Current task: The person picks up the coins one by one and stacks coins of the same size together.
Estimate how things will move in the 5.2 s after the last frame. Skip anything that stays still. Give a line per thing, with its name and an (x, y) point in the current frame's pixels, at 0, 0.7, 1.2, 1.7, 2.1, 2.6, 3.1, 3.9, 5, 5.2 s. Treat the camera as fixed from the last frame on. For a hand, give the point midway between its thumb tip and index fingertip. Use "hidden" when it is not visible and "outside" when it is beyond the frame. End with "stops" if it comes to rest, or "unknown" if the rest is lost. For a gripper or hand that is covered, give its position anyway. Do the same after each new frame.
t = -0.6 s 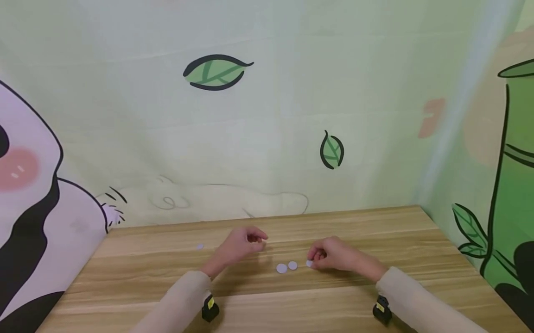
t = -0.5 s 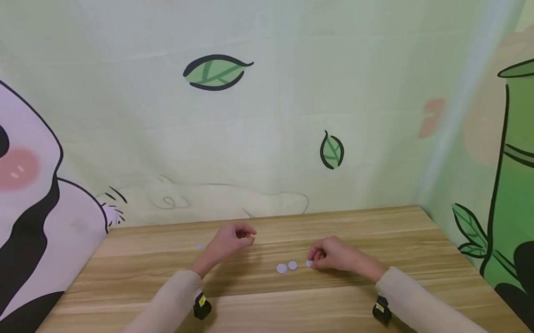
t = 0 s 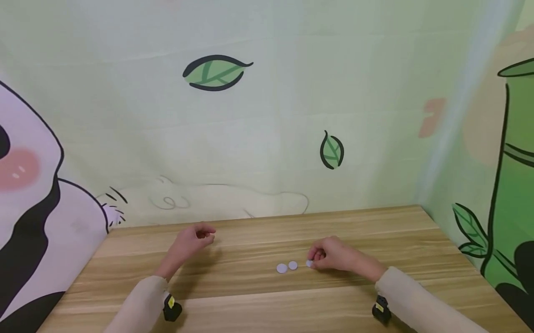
left hand: (216, 229) (202, 240) (203, 241) (205, 241) (204, 241) (205, 240) (204, 240) (205, 240) (211, 240) (212, 240)

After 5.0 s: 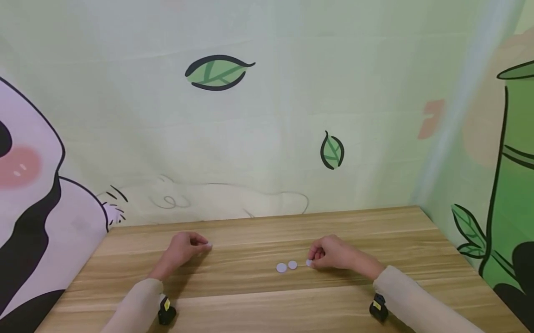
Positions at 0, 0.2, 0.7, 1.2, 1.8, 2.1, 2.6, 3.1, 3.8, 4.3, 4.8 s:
small silver coin: (209, 245) (210, 245) (217, 245) (226, 244) (233, 245) (237, 245) (249, 246) (257, 246) (280, 251) (294, 254) (302, 257)
left hand: (211, 239) (212, 239) (218, 240) (226, 238) (233, 239) (236, 240) (248, 240) (254, 241) (276, 245) (289, 247) (297, 252)

